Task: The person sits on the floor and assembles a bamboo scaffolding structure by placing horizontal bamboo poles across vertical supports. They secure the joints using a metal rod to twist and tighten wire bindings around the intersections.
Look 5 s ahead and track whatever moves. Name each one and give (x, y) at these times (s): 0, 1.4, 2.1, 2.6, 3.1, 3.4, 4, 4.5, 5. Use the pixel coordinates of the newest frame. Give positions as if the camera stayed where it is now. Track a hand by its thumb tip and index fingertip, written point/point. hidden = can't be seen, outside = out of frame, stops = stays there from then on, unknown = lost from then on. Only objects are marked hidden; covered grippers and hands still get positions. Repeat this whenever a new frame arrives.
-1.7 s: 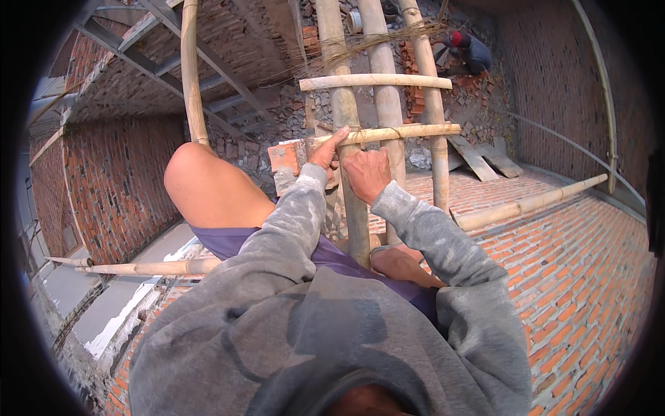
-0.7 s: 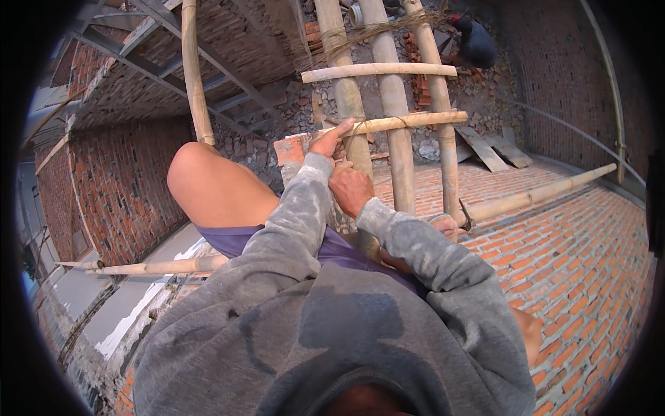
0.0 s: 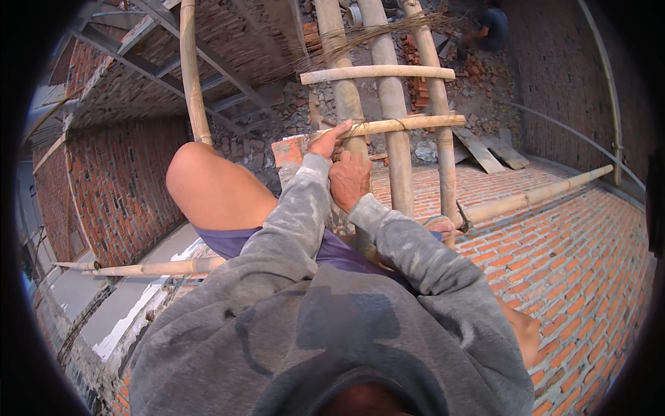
left hand: (348, 122)/(347, 129) (333, 137)/(334, 139) (327, 129)/(316, 113) (314, 135)/(316, 148) (334, 124)/(341, 130) (335, 120)/(343, 128) (336, 123)/(340, 123) (333, 124)/(345, 129) (332, 121)/(338, 120)
right hand: (336, 169)/(339, 169) (342, 145)/(342, 141) (336, 153)/(339, 151) (344, 143)/(343, 151) (348, 147)/(342, 149) (348, 144)/(345, 147) (384, 165)/(390, 149) (341, 151)/(343, 148) (391, 128)/(395, 131)

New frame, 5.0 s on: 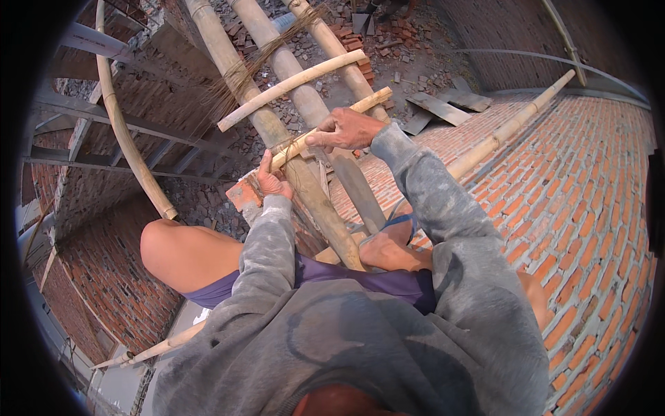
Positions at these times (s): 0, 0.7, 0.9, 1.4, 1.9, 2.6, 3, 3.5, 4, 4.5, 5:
long-handled metal pincers: (434, 184) (439, 183) (444, 179) (494, 128) (467, 95) (437, 84) (398, 70) (375, 180) (361, 198) (348, 200) (360, 198)
right hand: (316, 138)/(326, 135) (434, 197)/(440, 196) (443, 189)/(448, 189) (518, 134)/(519, 124) (493, 38)/(476, 44) (424, 85)/(415, 81) (413, 87)/(412, 85) (357, 195)/(343, 173) (335, 210)/(332, 200) (315, 211)/(314, 208) (326, 210)/(333, 210)

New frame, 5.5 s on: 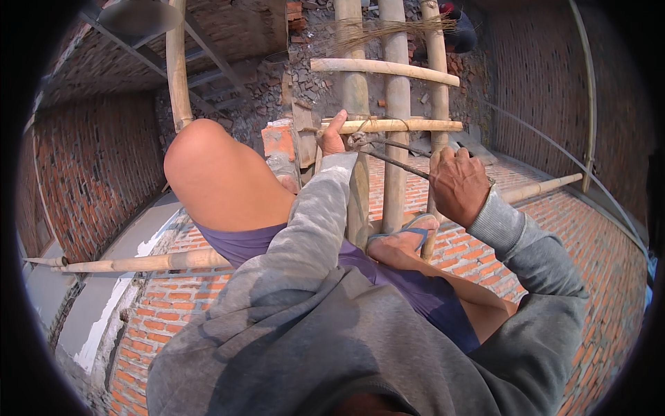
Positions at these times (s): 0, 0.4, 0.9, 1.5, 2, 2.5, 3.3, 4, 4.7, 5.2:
long-handled metal pincers: (418, 163) (424, 156) (404, 177) (420, 166) (402, 186) (396, 197) (415, 187) (417, 182) (420, 150) (426, 137)
left hand: (342, 113)/(345, 113) (341, 113)/(344, 114) (343, 115)/(345, 114) (345, 114)/(348, 114) (321, 126)/(299, 130) (376, 188)/(368, 174) (413, 147)/(410, 156) (417, 163)/(425, 170) (432, 144)/(444, 137) (429, 128)/(440, 113)
right hand: (441, 179)/(445, 172) (457, 164)/(459, 168) (431, 225)/(420, 192) (461, 186)/(463, 187) (426, 217)/(430, 225) (418, 229)/(406, 230) (427, 213)/(444, 207) (450, 191)/(448, 202) (470, 167)/(460, 129) (464, 142)/(460, 116)

